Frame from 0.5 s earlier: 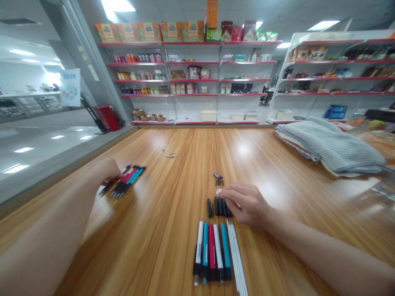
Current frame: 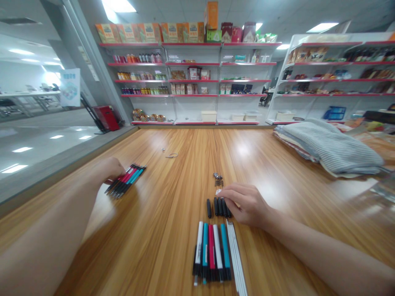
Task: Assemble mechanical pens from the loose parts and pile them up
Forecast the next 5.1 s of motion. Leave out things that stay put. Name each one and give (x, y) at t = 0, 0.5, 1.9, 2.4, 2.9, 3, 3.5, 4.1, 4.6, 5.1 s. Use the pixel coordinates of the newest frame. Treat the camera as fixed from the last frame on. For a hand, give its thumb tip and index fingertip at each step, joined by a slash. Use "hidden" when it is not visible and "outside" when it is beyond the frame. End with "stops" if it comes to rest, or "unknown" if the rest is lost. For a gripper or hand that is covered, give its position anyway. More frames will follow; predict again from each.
left hand: (130, 174)/(125, 172) (138, 164)/(123, 170) unknown
right hand: (228, 200)/(219, 197) (228, 199)/(219, 197) (228, 199)/(219, 197) (228, 197)/(220, 194) (235, 180)/(230, 179) (234, 181)/(230, 180) (236, 199)/(237, 204) (234, 202)/(232, 208) stops

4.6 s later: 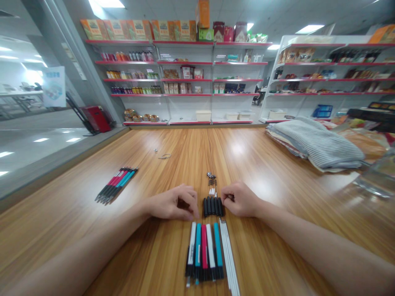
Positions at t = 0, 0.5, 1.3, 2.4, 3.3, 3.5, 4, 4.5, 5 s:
white pen barrel: (191, 250) (191, 250) (186, 246) (176, 180) (181, 179) (181, 178) (184, 178) (193, 186) (197, 193)
left hand: (196, 222)/(198, 220) (194, 227)/(199, 230) (194, 222)/(191, 225) (178, 169)/(181, 176) (181, 168)/(186, 175) (183, 171)/(187, 165) (187, 172)/(192, 171) (197, 188)/(199, 192) (199, 193)/(205, 197)
right hand: (228, 200)/(227, 206) (227, 199)/(226, 206) (228, 187)/(224, 192) (228, 187)/(224, 192) (227, 187)/(222, 190) (225, 185)/(219, 183) (221, 185)/(222, 187) (223, 184)/(218, 182) (223, 186)/(217, 185)

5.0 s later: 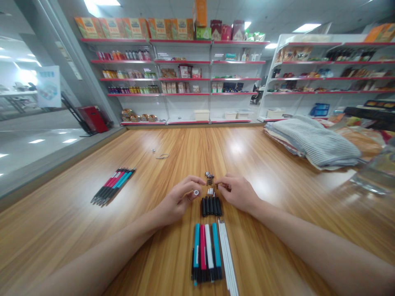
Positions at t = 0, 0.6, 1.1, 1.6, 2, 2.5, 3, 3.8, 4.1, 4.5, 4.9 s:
white pen barrel: (195, 193) (198, 191) (204, 206) (205, 207) (203, 205) (201, 202) (201, 200) (199, 205) (197, 207) (200, 198) (202, 200)
small white plastic pen insert: (213, 192) (212, 192) hidden hidden hidden hidden hidden (208, 196) (207, 199) (210, 192) hidden
left hand: (197, 193)/(203, 197) (198, 193)/(205, 195) (203, 207)/(212, 208) (203, 209)/(210, 212) (202, 208)/(211, 208) (201, 206)/(208, 206) (200, 204)/(206, 204) (203, 205)/(206, 204) (203, 205)/(204, 205) (202, 201)/(207, 197) (203, 205)/(209, 205)
right hand: (222, 186)/(216, 184) (220, 190)/(213, 192) (220, 193)/(213, 195) (220, 193)/(215, 196) (220, 194)/(214, 197) (220, 194)/(215, 196) (220, 193)/(218, 195) (213, 201)/(209, 202) (213, 203)/(205, 201) (215, 198)/(211, 194) (212, 206)/(211, 203)

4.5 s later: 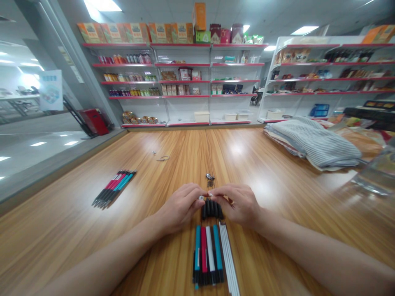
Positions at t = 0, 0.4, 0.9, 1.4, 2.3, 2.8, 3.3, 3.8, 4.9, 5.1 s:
thin white ink refill: (232, 260) (232, 260) (232, 260) (232, 260) (240, 264) (256, 249) (237, 213) (215, 194) (208, 193) (207, 193)
left hand: (202, 203)/(208, 199) (204, 207)/(210, 207) (202, 207)/(205, 208) (201, 205)/(203, 207) (201, 205)/(203, 207) (200, 204)/(203, 206) (200, 203)/(203, 205) (200, 201)/(203, 203) (199, 194)/(199, 198) (199, 194)/(201, 196)
right hand: (216, 200)/(212, 196) (213, 208)/(212, 205) (219, 226)/(235, 219) (229, 238)/(240, 227) (231, 240)/(245, 231) (246, 228)/(245, 225) (244, 210)/(242, 211) (226, 199)/(220, 195) (226, 203)/(224, 202) (226, 207)/(223, 206)

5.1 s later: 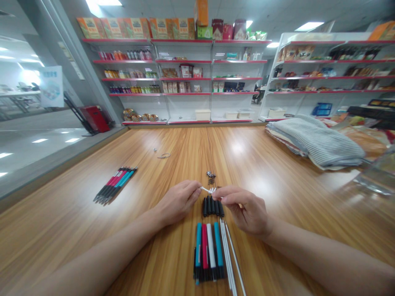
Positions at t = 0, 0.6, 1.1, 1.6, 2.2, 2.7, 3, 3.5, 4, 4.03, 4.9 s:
thin white ink refill: (208, 191) (207, 194) (209, 199) (208, 199) (206, 203) (203, 205) (200, 208) (208, 198) (202, 186) (202, 186) (205, 191)
left hand: (200, 192)/(202, 194) (200, 196)/(202, 199) (202, 203)/(208, 201) (201, 201)/(204, 201) (203, 205)/(206, 205) (200, 206)/(203, 205) (198, 209)/(200, 208) (199, 199)/(205, 198) (197, 189)/(196, 191) (197, 190)/(196, 191) (201, 193)/(199, 195)
right hand: (227, 205)/(225, 203) (229, 205)/(228, 204) (218, 205)/(218, 205) (217, 205)/(218, 205) (216, 212)/(213, 208) (214, 213)/(214, 201) (214, 212)/(214, 201) (229, 179)/(225, 177) (224, 185)/(226, 188) (224, 184)/(226, 187) (222, 188)/(221, 191)

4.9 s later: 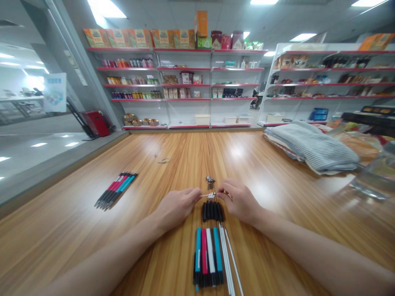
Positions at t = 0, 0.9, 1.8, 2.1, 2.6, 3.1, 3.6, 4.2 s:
black pen grip: (221, 211) (230, 213) (220, 194) (219, 191) (230, 186) (226, 191) (226, 193) (215, 198)
small metal spring: (215, 194) (206, 195) (206, 194) (206, 194) (206, 193) (206, 193) (206, 194) hidden
right hand: (221, 193)/(220, 196) (238, 207)/(223, 206) (230, 198)/(225, 195) (227, 195)/(225, 193) (231, 180)/(240, 191) (221, 194)/(229, 196) (221, 195)/(218, 193) (217, 201)/(209, 197)

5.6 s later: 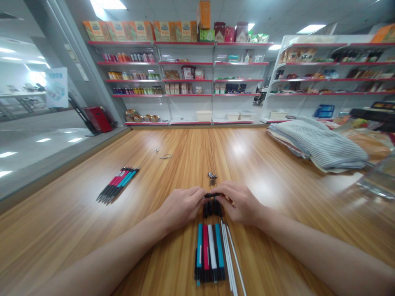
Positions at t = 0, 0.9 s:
right hand: (219, 199)/(212, 195) (218, 198)/(219, 198)

